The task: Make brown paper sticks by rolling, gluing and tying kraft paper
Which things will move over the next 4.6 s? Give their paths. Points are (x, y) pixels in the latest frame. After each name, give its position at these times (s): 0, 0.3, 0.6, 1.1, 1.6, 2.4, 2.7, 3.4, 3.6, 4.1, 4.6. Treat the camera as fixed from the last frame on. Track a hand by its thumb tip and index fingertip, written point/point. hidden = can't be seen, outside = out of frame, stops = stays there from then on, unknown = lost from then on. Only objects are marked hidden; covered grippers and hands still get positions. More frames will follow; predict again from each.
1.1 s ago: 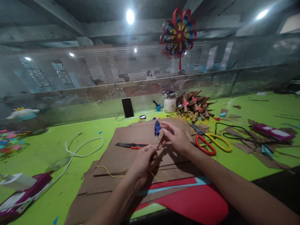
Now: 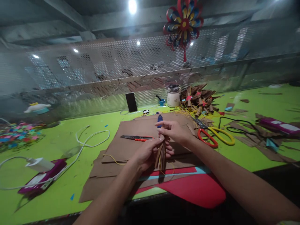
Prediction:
pleated brown paper piece: (161, 156) (161, 147) (144, 133) (137, 129) (137, 129) (155, 139) (150, 138) (144, 136) (145, 137) (149, 143) (150, 145)
blue hot glue gun: (160, 119) (160, 119) (160, 119) (160, 119) (160, 119) (160, 119) (160, 119) (157, 123) (165, 112) (161, 128) (157, 129)
yellow string: (162, 164) (163, 156) (151, 146) (149, 157) (144, 161) (159, 152) (157, 153) (152, 153) (155, 150) (160, 148) (156, 148)
left hand: (164, 139)/(170, 144) (160, 136)/(165, 138) (140, 126)/(145, 126) (131, 122)/(136, 122) (131, 123)/(135, 122) (152, 131)/(158, 133) (149, 130)/(154, 133) (143, 129)/(147, 131) (144, 130)/(148, 132) (150, 135)/(154, 139) (152, 136)/(155, 142)
right hand: (158, 130)/(155, 126) (160, 125)/(158, 125) (155, 144)/(155, 146) (151, 161)/(152, 172) (153, 159)/(157, 170) (160, 141)/(165, 147) (167, 138)/(162, 138) (164, 126)/(163, 124) (169, 116)/(168, 117) (176, 136)/(177, 142) (174, 136)/(178, 143)

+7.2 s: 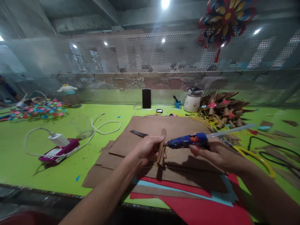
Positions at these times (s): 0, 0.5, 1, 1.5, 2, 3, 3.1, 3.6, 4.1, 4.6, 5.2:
pleated brown paper piece: (161, 147) (160, 146) (160, 146) (161, 146) (161, 147) (161, 147) (162, 147) (161, 147) (161, 146) (160, 145) (163, 141)
blue hot glue gun: (189, 141) (190, 140) (188, 147) (188, 149) (190, 146) (188, 143) (188, 147) (187, 143) (188, 141) (190, 154) (190, 119)
yellow string: (165, 155) (164, 156) (164, 158) (163, 159) (164, 158) (164, 159) (164, 159) (164, 158) (165, 158) (166, 157) (172, 151)
left hand: (164, 139)/(167, 144) (164, 138)/(166, 143) (164, 138)/(167, 145) (165, 138)/(167, 145) (165, 140)/(167, 146) (166, 140)/(168, 146) (166, 140)/(168, 147) (166, 140)/(167, 145) (166, 139)/(167, 145) (164, 137)/(165, 143) (167, 137)/(167, 136)
right hand: (191, 149)/(196, 157) (192, 147)/(197, 156) (191, 155)/(194, 162) (190, 156)/(195, 163) (192, 155)/(196, 161) (191, 151)/(195, 158) (191, 154)/(195, 161) (190, 151)/(195, 159) (191, 147)/(196, 156) (194, 160)/(196, 167) (185, 125)/(186, 125)

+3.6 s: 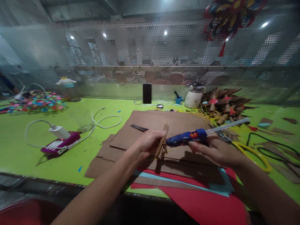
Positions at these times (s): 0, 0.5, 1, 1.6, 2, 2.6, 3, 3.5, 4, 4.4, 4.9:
pleated brown paper piece: (162, 141) (161, 140) (160, 139) (164, 135) (160, 131) (159, 128) (156, 129) (156, 128) (158, 126) (156, 129) (159, 129)
blue hot glue gun: (188, 137) (189, 135) (190, 147) (191, 115) (173, 120) (176, 122) stops
yellow string: (164, 152) (165, 151) (166, 150) (173, 145) (157, 146) (158, 158) stops
left hand: (166, 134)/(167, 139) (166, 133)/(167, 139) (164, 132)/(165, 137) (167, 132)/(168, 130) (163, 128)/(161, 131) (163, 127)/(162, 128) (159, 125)/(156, 129) (160, 125)/(157, 128) (165, 132)/(160, 126) (158, 124)/(155, 129) (161, 126)/(160, 129)
right hand: (190, 145)/(194, 153) (191, 141)/(196, 150) (194, 154)/(195, 160) (185, 120)/(186, 120) (176, 119)/(175, 117) (159, 134)/(160, 133) (157, 144)/(160, 146) (159, 145)/(161, 145) (161, 142)/(162, 142) (160, 145)/(159, 144) (160, 139)/(162, 146)

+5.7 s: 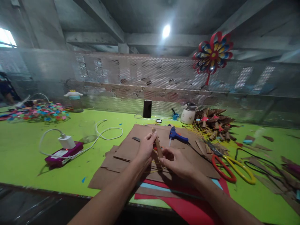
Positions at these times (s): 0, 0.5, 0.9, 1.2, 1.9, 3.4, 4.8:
pleated brown paper piece: (157, 146) (162, 146) (159, 148) (156, 151) (162, 165) (169, 130) (181, 124)
yellow string: (158, 167) (160, 167) (159, 169) (164, 170) (174, 147) (167, 158) (182, 154)
left hand: (158, 132)/(157, 138) (163, 136)/(162, 141) (160, 134)/(157, 140) (159, 133)/(160, 137) (175, 148)/(180, 150) (149, 127)/(149, 130) (145, 123)/(146, 128)
right hand: (161, 160)/(160, 158) (163, 149)/(166, 156) (162, 160)/(159, 155) (166, 148)/(165, 142) (178, 143)/(177, 143) (186, 140)/(182, 136) (196, 133)/(193, 131)

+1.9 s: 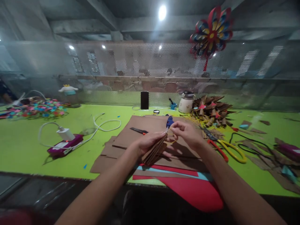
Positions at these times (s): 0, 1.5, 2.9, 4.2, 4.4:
pleated brown paper piece: (156, 150) (162, 119) (176, 112) (170, 116) (168, 116)
yellow string: (166, 134) (162, 144) (176, 140) (176, 140) (176, 136)
left hand: (167, 134)/(172, 136) (143, 116)/(144, 120) (137, 112)/(139, 117) (103, 115)/(99, 121) (96, 111)/(95, 117)
right hand: (170, 129)/(170, 130) (179, 126)/(176, 123) (189, 120)/(187, 118) (185, 123)/(182, 120) (184, 123)/(180, 120)

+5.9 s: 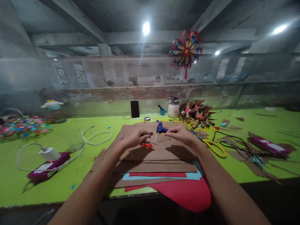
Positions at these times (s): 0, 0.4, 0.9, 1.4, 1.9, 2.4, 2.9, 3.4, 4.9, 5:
pleated brown paper piece: (147, 134) (125, 138) (132, 143) (139, 138) (145, 133) (143, 147) (134, 155) (131, 156) stops
yellow string: (158, 139) (147, 134) (116, 165) (104, 157) (113, 153) (103, 162) (150, 168) (143, 177) (150, 188) (149, 194)
left hand: (152, 136)/(153, 137) (130, 139)/(127, 145) (136, 146)/(138, 148) (151, 148)/(153, 148) (144, 147)/(151, 148) (127, 139)/(134, 134) (123, 141)/(128, 140) (119, 142)/(123, 141) (117, 141)/(119, 143) (118, 141)/(119, 143)
right hand: (166, 135)/(166, 138) (163, 134)/(162, 136) (164, 125)/(161, 128) (152, 147)/(148, 148) (159, 141)/(159, 148) (157, 155)/(155, 160) (156, 173)/(158, 180) (160, 178)/(158, 168) unknown

